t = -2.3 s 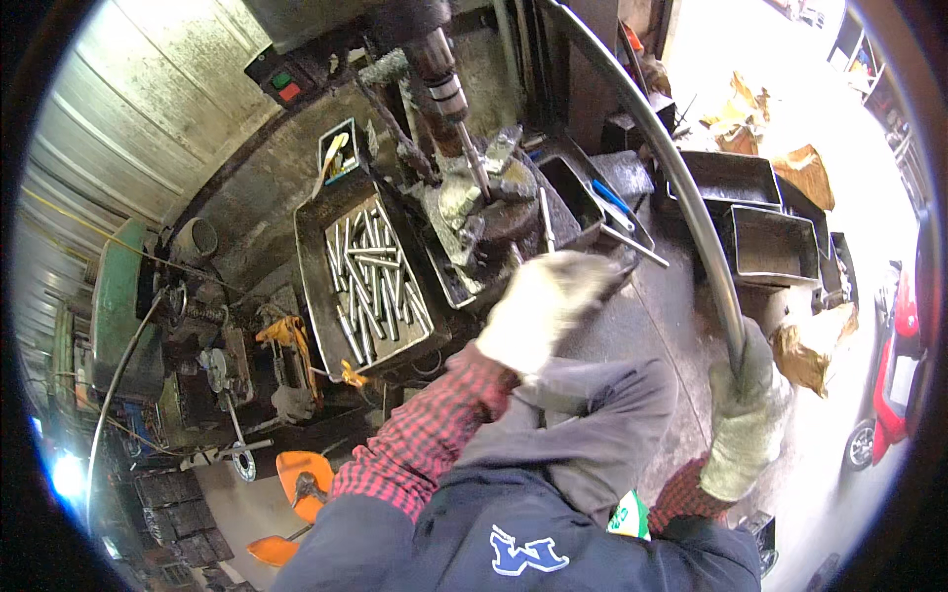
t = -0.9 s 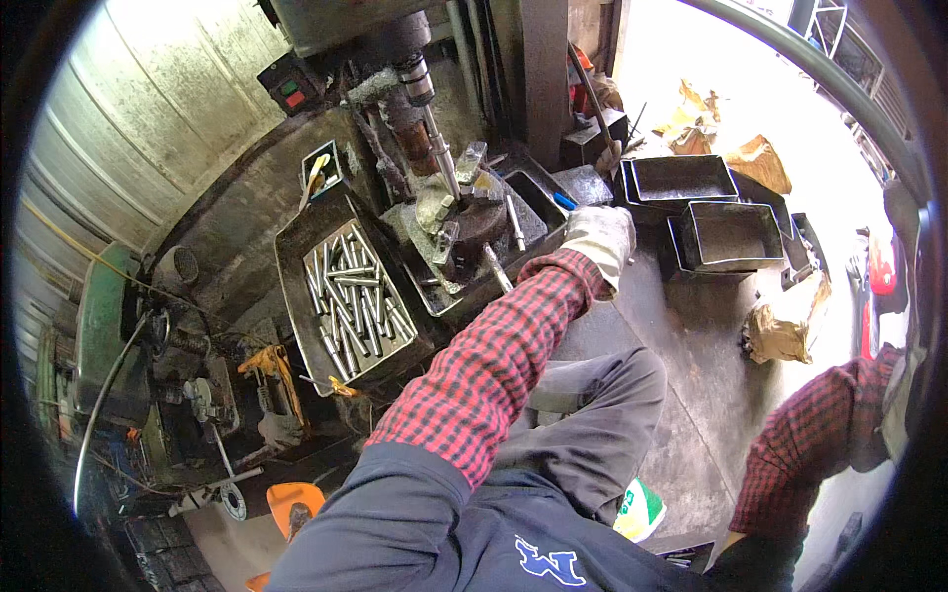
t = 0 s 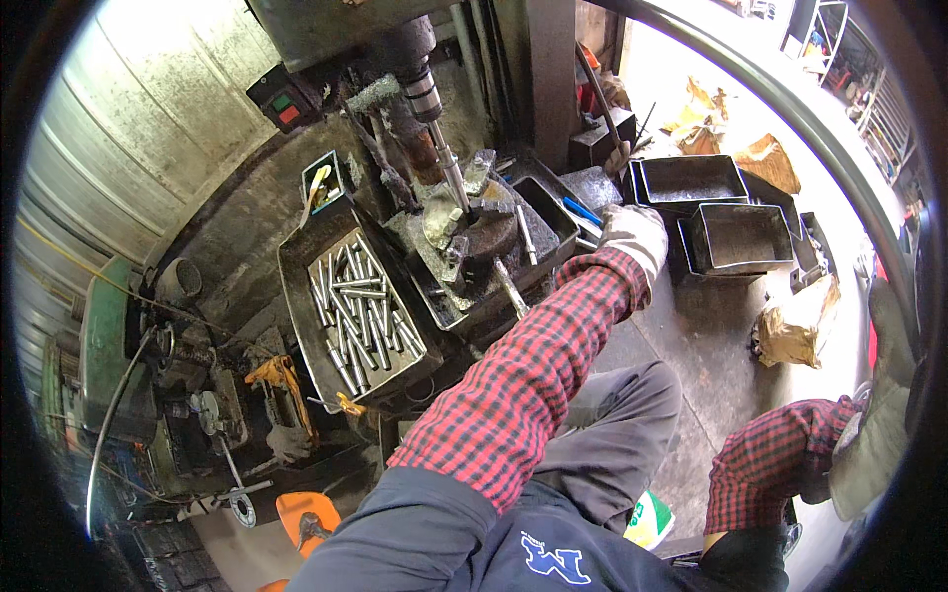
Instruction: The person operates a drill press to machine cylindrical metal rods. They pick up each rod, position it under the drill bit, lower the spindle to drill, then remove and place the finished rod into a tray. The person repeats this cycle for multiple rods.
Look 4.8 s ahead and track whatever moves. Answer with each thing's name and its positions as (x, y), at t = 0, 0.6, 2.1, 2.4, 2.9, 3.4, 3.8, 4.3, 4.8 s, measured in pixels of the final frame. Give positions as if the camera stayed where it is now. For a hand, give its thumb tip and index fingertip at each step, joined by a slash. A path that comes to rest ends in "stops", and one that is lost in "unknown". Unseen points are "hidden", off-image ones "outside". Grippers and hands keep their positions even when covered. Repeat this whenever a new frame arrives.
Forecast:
long metal drill press feed lever: (785, 107) (755, 122) (695, 148) (684, 148) (668, 151) (652, 157) (648, 159) (701, 129) (711, 124)
left hand: (646, 232)/(641, 223) (647, 242)/(641, 222) (650, 254)/(644, 228) (652, 256)/(646, 229) (651, 252)/(649, 236) (657, 257)/(647, 243) (652, 254)/(654, 237) (660, 244)/(653, 228) (665, 253)/(656, 230)
right hand: (878, 308)/(892, 264) (857, 318)/(881, 281) (796, 330)/(820, 304) (781, 334)/(808, 307) (768, 339)/(793, 315) (752, 344)/(777, 325) (750, 346)/(773, 326) (783, 357)/(811, 300) (807, 331)/(814, 274)

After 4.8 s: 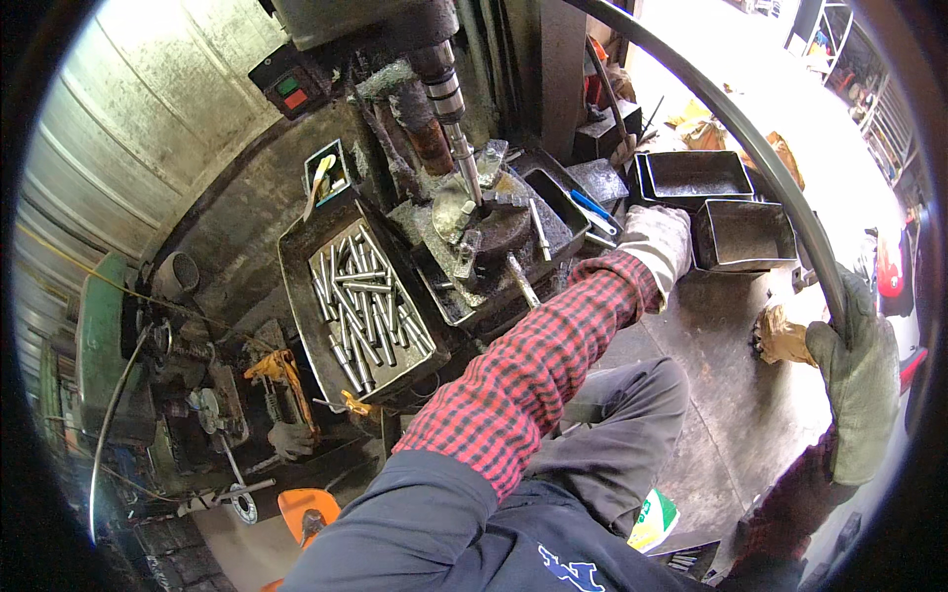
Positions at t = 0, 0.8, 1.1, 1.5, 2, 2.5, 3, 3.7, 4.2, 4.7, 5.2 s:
long metal drill press feed lever: (738, 126) (683, 148) (674, 151) (702, 139) (738, 134) (750, 120) (774, 113) (798, 98) (825, 88) (844, 86) (741, 143)
steel T-handle chuck key: (530, 297) (530, 297) (530, 297) (530, 297) (530, 297) (530, 297) (530, 297) (530, 297) (530, 297) (530, 297) (544, 326)
left hand: (681, 251)/(671, 227) (685, 267)/(666, 236) (681, 261)/(669, 232) (677, 254)/(667, 227) (668, 232)/(660, 223) (667, 231)/(659, 224) (668, 230)/(660, 226) (668, 228)/(660, 224) (669, 229)/(660, 225) (670, 231)/(660, 228) (437, 327)/(448, 334)
right hand: (823, 337)/(831, 282) (764, 350)/(777, 306) (750, 345)/(770, 307) (782, 354)/(799, 304) (821, 327)/(827, 280) (841, 325)/(849, 272) (867, 312)/(874, 257) (895, 299)/(913, 235) unknown

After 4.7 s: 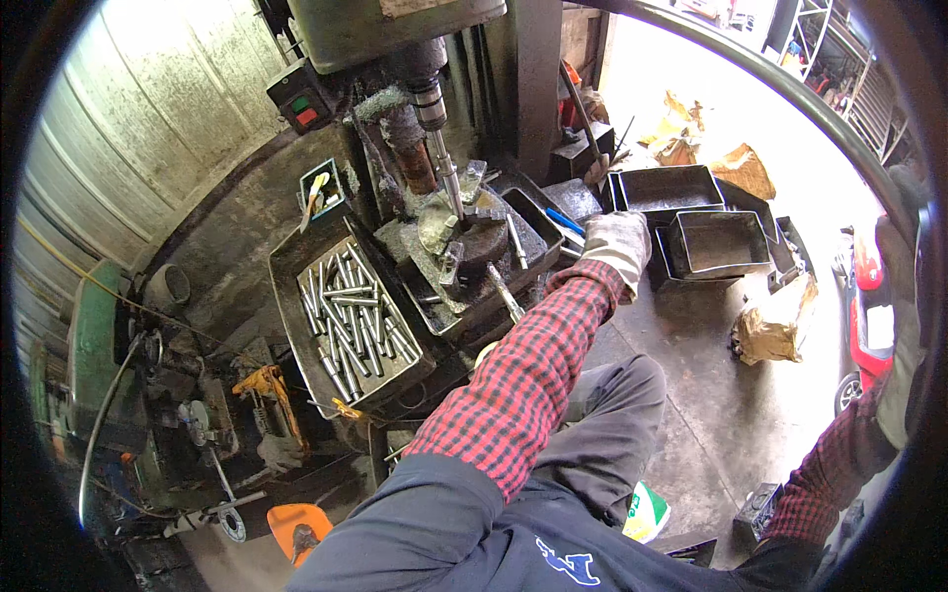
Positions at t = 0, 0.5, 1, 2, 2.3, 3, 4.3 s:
long metal drill press feed lever: (785, 86) (690, 149) (662, 166) (681, 149) (694, 146) (722, 142) (780, 112)
steel T-handle chuck key: (514, 308) (523, 329) (509, 300) stops
left hand: (637, 237)/(628, 235) (425, 329)/(435, 335) (602, 247)/(598, 252) (599, 242)/(590, 254) (601, 245)/(592, 254) (606, 246)/(591, 254) (606, 252)/(593, 255)
right hand: (871, 232)/(884, 187) (771, 297)/(788, 271) (727, 311)/(748, 293) (761, 300)/(780, 278) (773, 296)/(794, 270) (799, 285)/(818, 255) (856, 242)/(874, 204)

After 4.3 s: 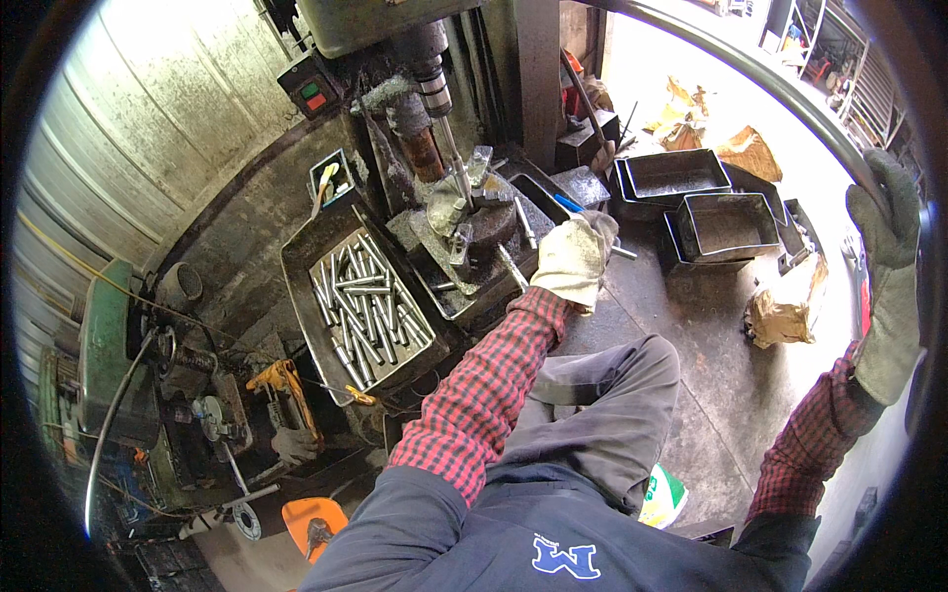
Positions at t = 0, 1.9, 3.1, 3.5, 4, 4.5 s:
long metal drill press feed lever: (770, 77) (822, 59) hidden hidden hidden hidden
steel T-handle chuck key: (521, 281) (520, 283) (537, 285) (538, 284) (534, 311) (534, 308)
cylindrical steel rod: (468, 198) (468, 198) (455, 191) (454, 195) (353, 249) (403, 441)
left hand: (613, 226)/(600, 231) (607, 225)/(602, 236) (472, 197)/(470, 188) (449, 186)/(454, 184) (351, 256)/(345, 243) (405, 475)/(385, 464)

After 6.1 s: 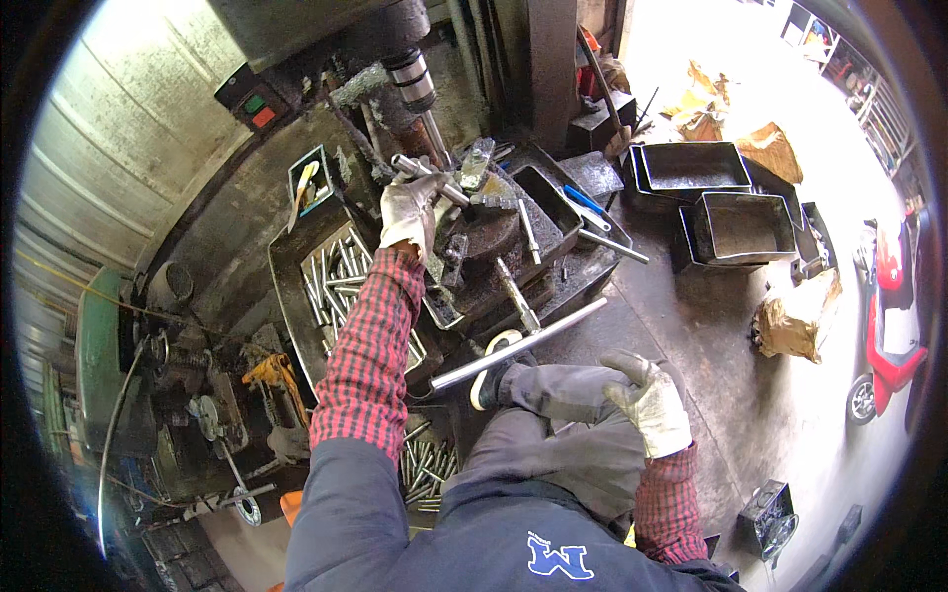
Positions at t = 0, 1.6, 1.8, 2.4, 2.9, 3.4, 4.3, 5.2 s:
steel T-handle chuck key: (533, 333) (532, 326) (520, 301) (533, 330) (510, 355) stops
cylindrical steel rod: (430, 179) (458, 187) (459, 187) (459, 185) (462, 195) stops
small wooden-handled brush: (301, 192) (301, 192) (301, 192) (301, 192) (303, 189) (300, 198) (384, 192) (295, 200)
left hand: (438, 178)/(424, 164) (476, 197)/(470, 188) (476, 203)/(468, 191) (451, 184)/(455, 172) (305, 210)/(291, 205) (286, 208)/(287, 213) (358, 211)/(361, 205) (652, 264)/(632, 233)
right hand: (607, 390)/(607, 359) (502, 333)/(515, 324) (520, 386)/(494, 340) (507, 351)/(501, 356) (607, 371)/(601, 350) (633, 392)/(628, 373) (646, 416)/(647, 393) unknown

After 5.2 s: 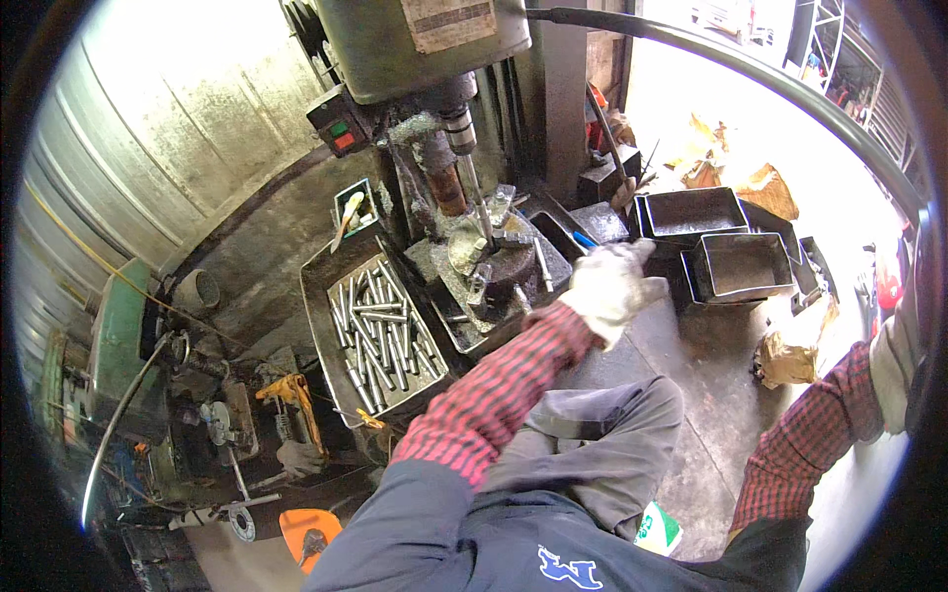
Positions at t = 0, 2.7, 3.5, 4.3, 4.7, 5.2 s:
long metal drill press feed lever: hidden (715, 136) (681, 159) (672, 173) (661, 174) (647, 172)
left hand: (647, 283)/(629, 259) (649, 265)/(644, 266) (650, 265)/(646, 263) (646, 278)/(644, 279) stops

